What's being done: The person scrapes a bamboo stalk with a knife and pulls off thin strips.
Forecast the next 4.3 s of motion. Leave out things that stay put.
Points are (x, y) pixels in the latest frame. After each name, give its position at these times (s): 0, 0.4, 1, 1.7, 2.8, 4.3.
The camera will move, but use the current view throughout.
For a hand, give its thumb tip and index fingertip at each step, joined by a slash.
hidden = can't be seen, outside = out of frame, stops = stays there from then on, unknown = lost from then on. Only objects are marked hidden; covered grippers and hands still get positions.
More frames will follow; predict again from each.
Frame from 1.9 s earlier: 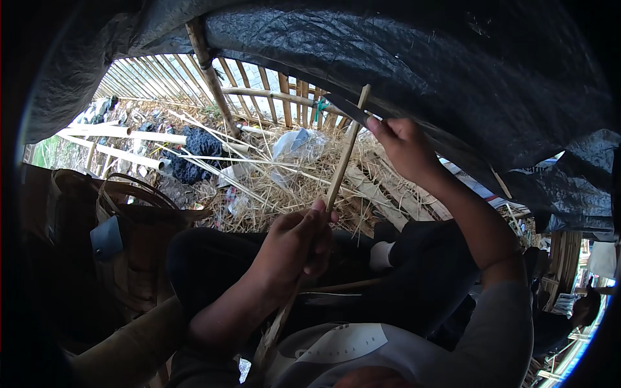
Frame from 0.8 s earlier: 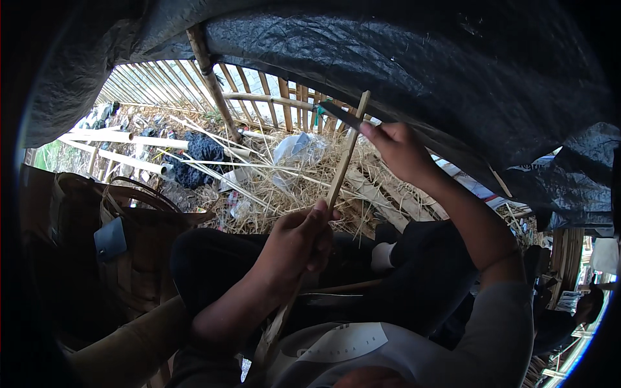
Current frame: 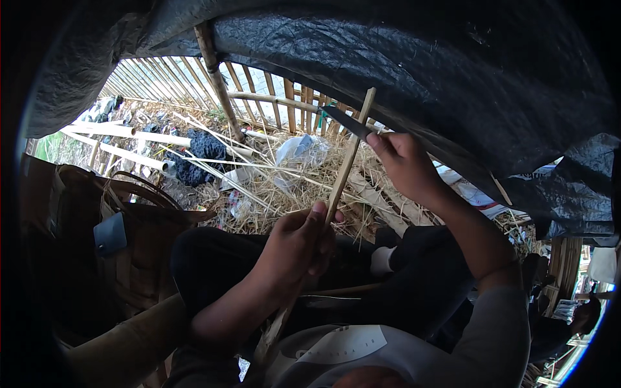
long split bamboo stick: (331, 211) (332, 218) (342, 211) (302, 196) (314, 209) (325, 209)
knife with pink handle: (363, 133) (354, 160) (356, 151) (390, 138) (367, 166) (356, 140)
left hand: (323, 203)/(339, 224) (328, 207)/(342, 229) (334, 203)/(348, 229) (298, 167)/(318, 185) (312, 176)/(325, 187) (330, 183)/(330, 215)
right hand: (360, 151)/(373, 175) (356, 163)/(371, 183) (362, 151)/(387, 189) (404, 115)/(400, 155) (375, 161)/(399, 201) (360, 145)/(369, 162)

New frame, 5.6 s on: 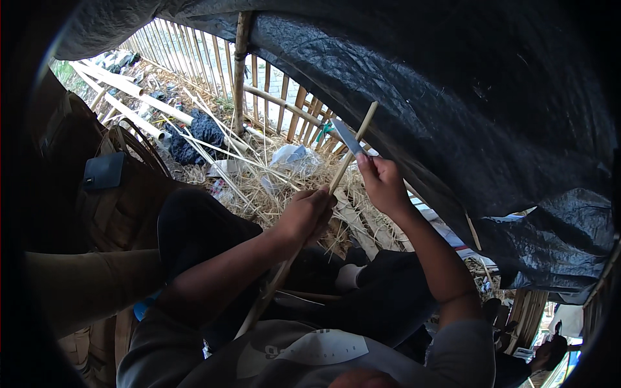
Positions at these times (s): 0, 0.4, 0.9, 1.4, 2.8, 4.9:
long split bamboo stick: (320, 210) (322, 206) (311, 203) (329, 200) (332, 188) (332, 197)
knife with pink handle: (358, 150) (364, 140) (323, 187) (356, 154) (373, 144) (363, 144)
left hand: (331, 183)/(330, 207) (326, 180)/(327, 202) (316, 179)/(321, 202) (326, 189)/(334, 206) (328, 182)/(324, 214) (326, 187)/(320, 219)
right hand: (362, 151)/(367, 172) (359, 154)/(365, 176) (336, 180)/(338, 196) (347, 162)/(351, 178) (380, 144)/(378, 167) (371, 142)/(371, 172)

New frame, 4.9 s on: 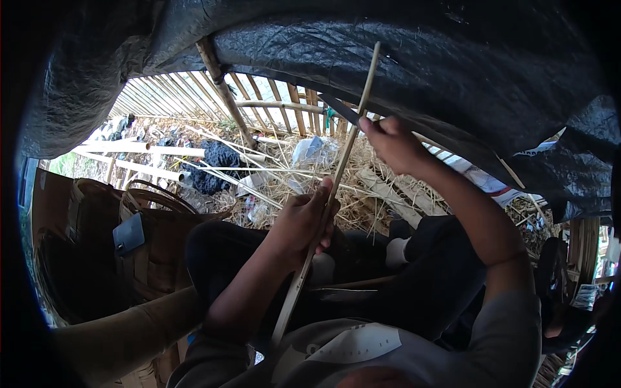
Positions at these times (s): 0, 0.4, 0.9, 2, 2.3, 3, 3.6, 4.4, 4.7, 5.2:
long split bamboo stick: (335, 188) (339, 194) (335, 192) (336, 186) (345, 180) (340, 180) stops
knife with pink handle: (356, 119) (374, 105) (362, 121) (361, 130) (375, 126) (383, 104) (431, 79) (418, 89) (427, 90) (378, 118)
right hand: (362, 115)/(376, 146) (373, 106)/(390, 137) (367, 115)/(379, 144) (363, 124)/(373, 153) (360, 125)/(386, 157) (389, 101)/(402, 139) (413, 91)/(405, 109) (400, 108)/(396, 131) (401, 108)/(401, 128) (379, 130)/(381, 143)

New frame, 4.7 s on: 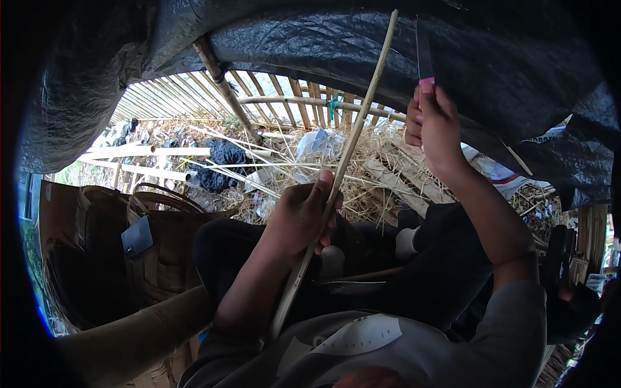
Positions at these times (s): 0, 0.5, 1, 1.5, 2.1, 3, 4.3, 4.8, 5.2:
knife with pink handle: (426, 79) (378, 110) (381, 114) (376, 112) (370, 123) (364, 123) (367, 140) (379, 172) (407, 189)
left hand: (327, 170)/(334, 207) (330, 173)/(338, 208) (335, 173)/(341, 208) (335, 173)/(341, 206) (334, 172)/(340, 208) (328, 163)/(335, 200) (334, 157)/(339, 195) (328, 150)/(334, 185) (338, 151)/(343, 182)
right hand: (400, 98)/(401, 118) (379, 122)/(382, 134) (367, 127)/(388, 140) (379, 114)/(384, 134) (368, 112)/(394, 148) (367, 107)/(392, 145) (375, 132)/(401, 171) (387, 162)/(415, 204) (417, 180)/(439, 218)

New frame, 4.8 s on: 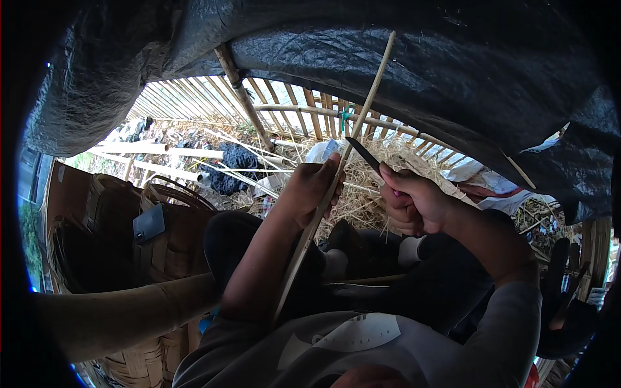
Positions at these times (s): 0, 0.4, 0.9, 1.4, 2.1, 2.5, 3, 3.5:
long split bamboo stick: (338, 175) (348, 180) (316, 164) (348, 179) (333, 186) (348, 186) (341, 183) (336, 184)
knife with pink handle: (381, 171) (406, 187) (441, 156) (406, 120) (364, 139) (393, 105) (378, 128) (351, 162)
left hand: (337, 151)/(341, 183) (346, 153)/(350, 181) (313, 141)/(320, 164) (342, 168)/(349, 195) (328, 176)/(338, 203) (335, 186)/(347, 205) (331, 183)/(344, 197) (327, 178)/(341, 196)
right hand: (388, 161)/(414, 201) (415, 179)/(436, 216) (455, 133)/(451, 174) (410, 125)/(412, 137) (369, 131)/(387, 155) (386, 115)/(401, 140) (374, 135)/(392, 159) (363, 148)/(374, 173)

